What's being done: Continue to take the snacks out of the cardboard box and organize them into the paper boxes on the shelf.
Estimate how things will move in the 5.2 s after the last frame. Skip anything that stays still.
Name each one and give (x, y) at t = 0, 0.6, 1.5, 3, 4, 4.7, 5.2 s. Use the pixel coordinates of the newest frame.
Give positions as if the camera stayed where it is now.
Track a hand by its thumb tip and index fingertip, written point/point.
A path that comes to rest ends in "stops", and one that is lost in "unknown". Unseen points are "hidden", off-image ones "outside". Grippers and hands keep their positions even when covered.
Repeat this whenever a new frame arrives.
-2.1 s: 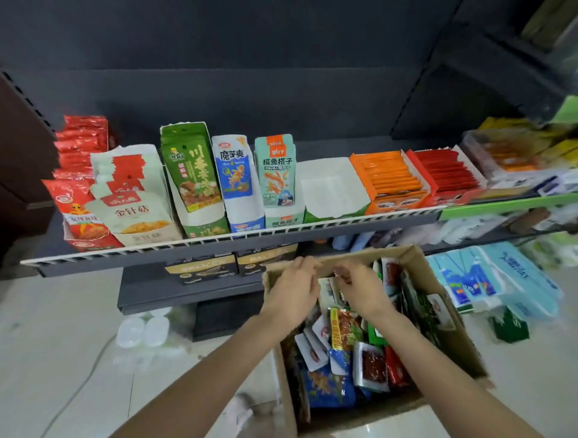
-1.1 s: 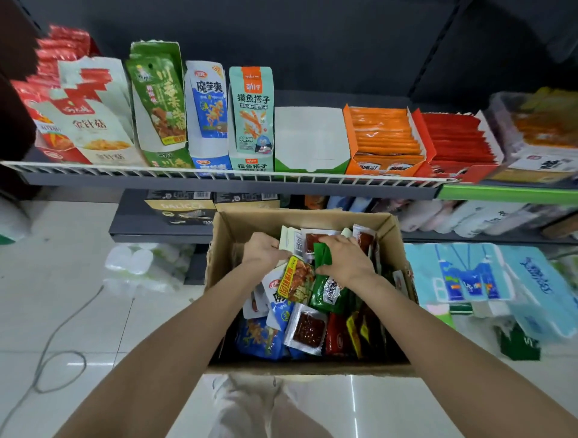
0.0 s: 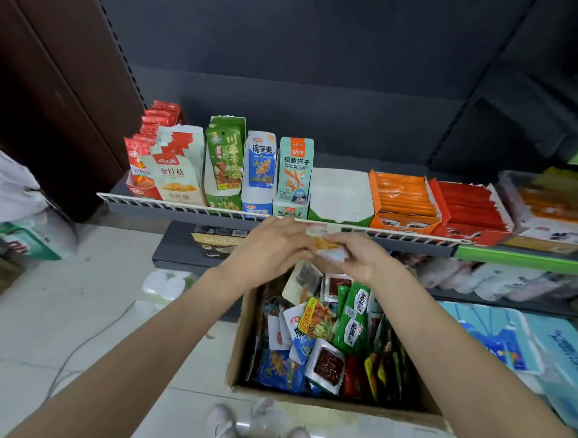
pale green enoki mushroom pouches: (327, 247) (249, 181) (191, 87) (172, 149) hidden hidden hidden
pale green enoki mushroom pouches: (303, 282) (303, 282) (303, 282) (303, 282) (309, 285) (293, 282) (295, 237)
left hand: (311, 255)/(309, 250) (228, 177)/(230, 176) (162, 163)/(175, 151) (147, 152)/(157, 149) (294, 278)/(290, 282) (284, 268)/(282, 268) (295, 207)/(286, 206)
right hand: (321, 233)/(315, 233) (264, 183)/(260, 172) (181, 95)/(186, 87) (181, 147)/(182, 146) (330, 290)/(331, 273) (321, 276)/(322, 282) (297, 190)/(298, 192)

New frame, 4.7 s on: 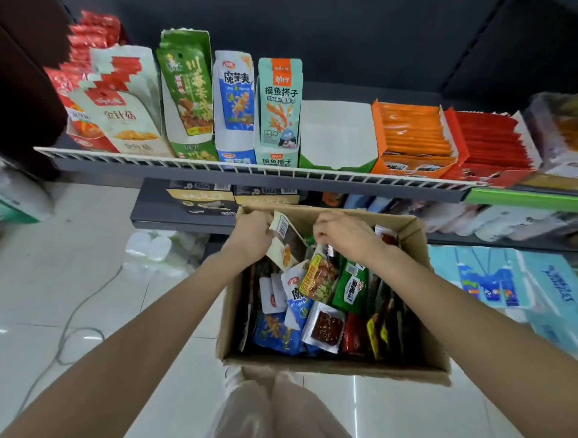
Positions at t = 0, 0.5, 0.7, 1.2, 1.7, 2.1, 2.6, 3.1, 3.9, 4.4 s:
pale green enoki mushroom pouches: (285, 241) (280, 193) (238, 111) (123, 43) outside outside (114, 30) (118, 74) (121, 67) (121, 67)
left hand: (274, 228)/(271, 229) (281, 156)/(269, 155) (214, 114)/(213, 111) (90, 82)/(81, 22) (97, 88)/(101, 43) (109, 97)/(110, 57) (88, 97)/(107, 78) (85, 94)/(106, 78) (212, 158)/(222, 154) (301, 253)/(292, 250)
right hand: (316, 234)/(318, 241) (282, 131)/(283, 135) (276, 80)/(273, 120) (155, 53)/(149, 43) outside outside (111, 42)/(112, 24) (135, 69)/(132, 70) (257, 167)/(251, 163) (338, 259)/(340, 230)

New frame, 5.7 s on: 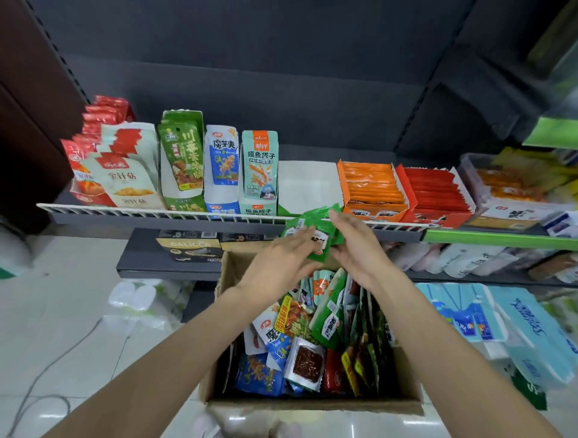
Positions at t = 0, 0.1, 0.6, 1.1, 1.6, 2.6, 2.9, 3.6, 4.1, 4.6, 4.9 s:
bunch of green twin snack packets: (314, 233) (322, 223) (272, 207) (298, 191) (309, 174) (301, 175) (307, 174) stops
green twin snack packet: (329, 309) (329, 309) (329, 309) (329, 309) (329, 309) (329, 309) (329, 309) (332, 320) (321, 305) (294, 262) (280, 232)
green twin snack packet: hidden hidden hidden hidden hidden hidden hidden hidden (352, 285) (315, 282) (337, 223)
left hand: (317, 268)/(314, 248) (316, 265)/(324, 236) (276, 198)/(263, 205) (270, 183)/(269, 176) (286, 187)/(270, 188) (283, 196)/(272, 196) (284, 183)/(280, 173) (327, 314)/(313, 313) (321, 296)/(313, 283) (291, 269)/(294, 260) (271, 224)/(271, 216)
right hand: (325, 219)/(321, 217) (315, 223)/(315, 212) (293, 190)/(283, 190) (309, 182)/(305, 170) (318, 157)/(305, 154) (314, 170)/(303, 155) (311, 180)/(305, 175) (340, 296)/(335, 287) (349, 302)/(349, 284) (336, 260)/(342, 263) (339, 200)/(341, 206)

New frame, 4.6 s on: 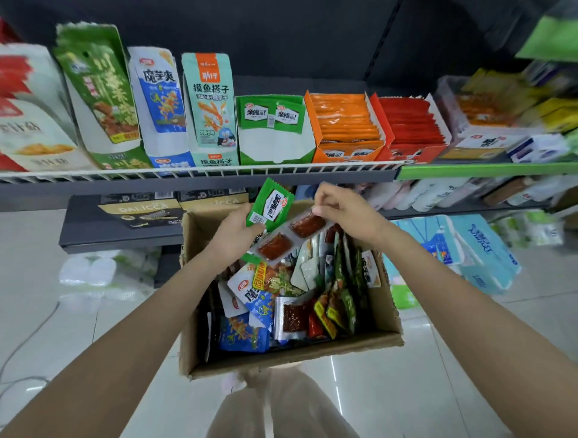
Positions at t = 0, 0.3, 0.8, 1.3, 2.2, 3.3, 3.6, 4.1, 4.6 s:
green twin snack packet: (266, 215) (247, 183) (259, 148) (286, 159) (273, 115) (274, 112) (271, 116) stops
green twin snack packet: (291, 235) (312, 168) (260, 161) (286, 164) (273, 114) (274, 112) (271, 116) stops
left hand: (264, 224)/(266, 214) (233, 175)/(233, 166) (265, 147)/(258, 157) (278, 148)/(283, 143) (241, 95)/(248, 88) (261, 134)/(265, 121) (295, 187)/(298, 179) (297, 261)/(301, 236) (254, 243)/(253, 237)
right hand: (312, 209)/(320, 212) (313, 138)/(316, 145) (232, 197)/(244, 192) (297, 145)/(285, 152) (299, 100)/(288, 91) (300, 111)/(293, 105) (321, 202)/(315, 200) (317, 241)/(342, 218) (325, 234)/(328, 223)

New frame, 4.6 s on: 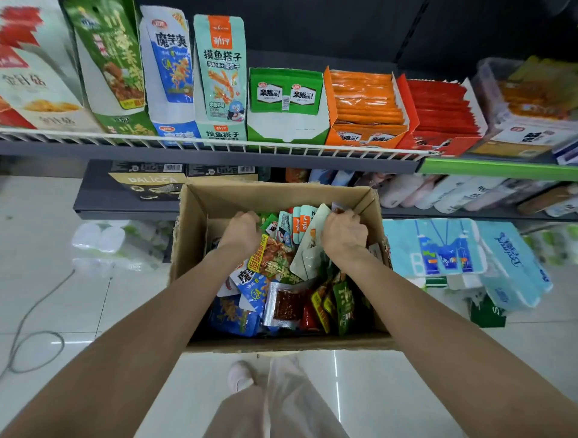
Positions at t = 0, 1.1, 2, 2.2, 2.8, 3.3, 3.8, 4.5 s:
pair of green twin snack packets: (269, 224) (284, 206) (294, 143) (293, 122) (289, 91) (292, 87) (290, 91) (290, 91)
teal and orange snack pouches: (303, 223) (303, 223) (303, 223) (303, 223) (303, 223) (303, 223) (303, 223) (304, 209)
left hand: (254, 226)/(255, 220) (222, 164)/(218, 163) (268, 156)/(248, 131) (265, 116)/(262, 96) (254, 83)/(260, 78) (264, 109)/(274, 95) (283, 206)/(285, 202) (289, 201)/(285, 204)
right hand: (330, 224)/(336, 213) (310, 216)/(317, 215) (308, 149)/(316, 133) (319, 120)/(327, 96) (317, 85)/(304, 75) (315, 90)/(308, 75) (315, 212)/(309, 204) (318, 206)/(318, 186)

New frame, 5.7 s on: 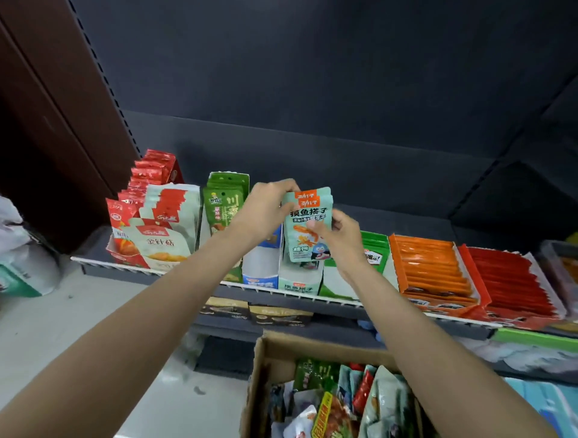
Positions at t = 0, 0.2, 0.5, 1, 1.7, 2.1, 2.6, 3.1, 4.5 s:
pale green enoki mushroom pouches: (386, 405) (386, 405) (386, 405) (386, 405) (374, 418) (374, 422) (381, 436) (365, 372) (161, 194)
left hand: (295, 200)/(297, 198) (288, 201)/(293, 200) (280, 211)/(294, 210) (284, 221)/(300, 203) (337, 404)/(325, 393) (331, 400)/(325, 401) (316, 407)/(315, 405) (345, 359)/(347, 369) (178, 222)/(189, 198)
right hand: (308, 222)/(310, 215) (306, 229)/(309, 222) (314, 230)/(318, 224) (315, 229)/(321, 215) (372, 419)/(364, 380) (380, 416)/(374, 396) (375, 428)/(372, 420) (398, 348)/(391, 353) (162, 183)/(147, 195)

